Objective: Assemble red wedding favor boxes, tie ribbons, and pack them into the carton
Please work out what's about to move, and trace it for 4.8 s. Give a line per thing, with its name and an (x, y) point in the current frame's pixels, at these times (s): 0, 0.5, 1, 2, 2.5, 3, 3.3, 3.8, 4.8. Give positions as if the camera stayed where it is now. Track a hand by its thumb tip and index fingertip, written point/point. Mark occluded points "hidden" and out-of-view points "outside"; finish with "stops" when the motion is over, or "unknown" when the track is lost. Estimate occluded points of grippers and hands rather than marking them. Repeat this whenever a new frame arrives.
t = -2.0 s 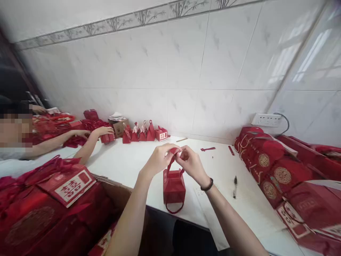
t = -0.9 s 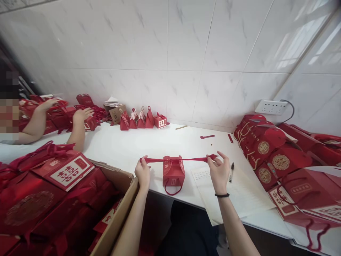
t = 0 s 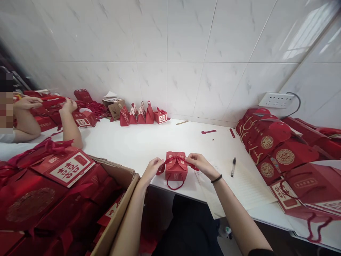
left hand: (165, 158)/(161, 166) (168, 161)/(164, 167) (163, 163)/(159, 169) (175, 153)/(176, 155) (183, 152)/(184, 152) (176, 161)/(174, 163) (179, 159)/(178, 163) (181, 156)/(179, 162) (175, 157)/(173, 162)
right hand: (183, 157)/(189, 163) (185, 160)/(191, 167) (191, 163)/(196, 167) (180, 157)/(178, 154) (181, 159)/(182, 157) (180, 157)/(182, 156) (181, 156)/(182, 157) (181, 156)/(181, 156) (192, 161)/(189, 165)

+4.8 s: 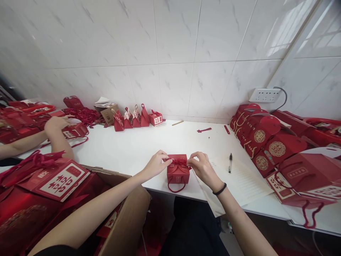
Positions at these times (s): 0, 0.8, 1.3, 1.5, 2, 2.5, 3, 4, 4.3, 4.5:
left hand: (172, 159)/(171, 164) (173, 160)/(169, 166) (172, 165)/(164, 171) (171, 166)/(164, 172) (168, 164)/(162, 171) (177, 165)/(177, 166) (178, 165)/(179, 167) (178, 167)/(178, 168) (178, 166)/(178, 168) (176, 165)/(173, 161)
right hand: (190, 161)/(187, 165) (181, 160)/(192, 171) (186, 160)/(188, 167) (188, 162)/(190, 169) (194, 162)/(196, 168) (173, 160)/(172, 162) (174, 151)/(172, 154) (183, 149)/(185, 152) (181, 148)/(183, 148) (187, 151)/(191, 159)

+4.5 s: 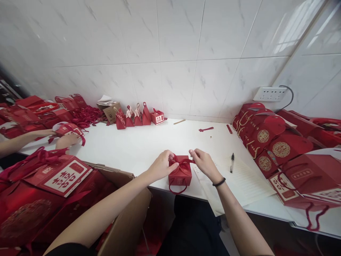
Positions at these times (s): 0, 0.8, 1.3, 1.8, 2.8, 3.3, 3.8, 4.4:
left hand: (177, 163)/(174, 160) (169, 164)/(168, 166) (175, 158)/(167, 175) (176, 170)/(169, 172) (181, 167)/(181, 166) (181, 168)/(179, 168) (180, 168)/(178, 169) (178, 165)/(171, 169)
right hand: (188, 150)/(192, 158) (187, 160)/(192, 169) (188, 160)/(193, 170) (190, 163)/(195, 172) (185, 153)/(186, 157) (180, 150)/(181, 153) (179, 148)/(179, 151) (188, 155)/(197, 168)

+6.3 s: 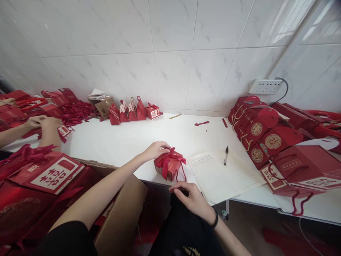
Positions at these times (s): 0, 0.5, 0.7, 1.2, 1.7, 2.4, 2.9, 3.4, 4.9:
red favor box with ribbon and cord handle: (168, 165) (172, 164) (173, 167) (174, 168) (174, 168) (175, 169) (179, 167) (197, 157) (198, 160)
left hand: (170, 151)/(171, 151) (170, 159)/(172, 153) (169, 159)/(175, 156) (171, 162)/(171, 161) (171, 163)/(172, 165) (166, 155)/(164, 160) (170, 154)/(167, 161) (188, 145)/(187, 151) (195, 153)/(197, 155)
right hand: (176, 189)/(172, 191) (171, 174)/(164, 173) (173, 180)/(165, 179) (186, 169)/(189, 178) (188, 173)/(190, 182) (179, 152)/(189, 163) (189, 155)/(191, 163) (210, 149)/(210, 157) (197, 168)/(196, 172)

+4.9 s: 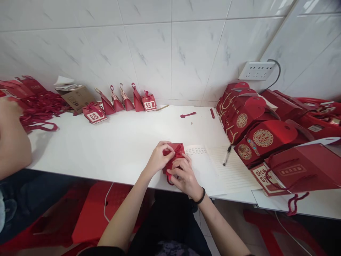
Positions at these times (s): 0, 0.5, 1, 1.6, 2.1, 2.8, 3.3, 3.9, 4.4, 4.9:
left hand: (172, 151)/(173, 153) (161, 207)/(164, 205) (134, 220)/(121, 209) (120, 228)/(120, 215) (149, 211)/(153, 210) (172, 153)/(173, 152) (171, 153)/(173, 154) (173, 154)/(174, 152) (161, 149)/(161, 155) (159, 166)/(159, 165)
right hand: (170, 170)/(169, 174) (212, 193)/(209, 189) (212, 192)/(213, 191) (209, 188)/(209, 190) (208, 189)/(206, 190) (186, 166)/(188, 174) (185, 145)/(188, 158) (183, 151)/(190, 158) (184, 151)/(186, 157) (190, 155)/(189, 150)

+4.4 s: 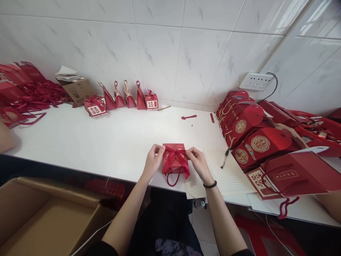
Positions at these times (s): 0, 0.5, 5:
red favor box with ribbon and cord handle: (174, 159) (174, 159) (54, 190)
left hand: (163, 147)/(162, 153) (160, 163)/(159, 163) (89, 175)/(66, 169)
right hand: (186, 150)/(187, 157) (191, 154)/(190, 150) (190, 203)/(188, 210)

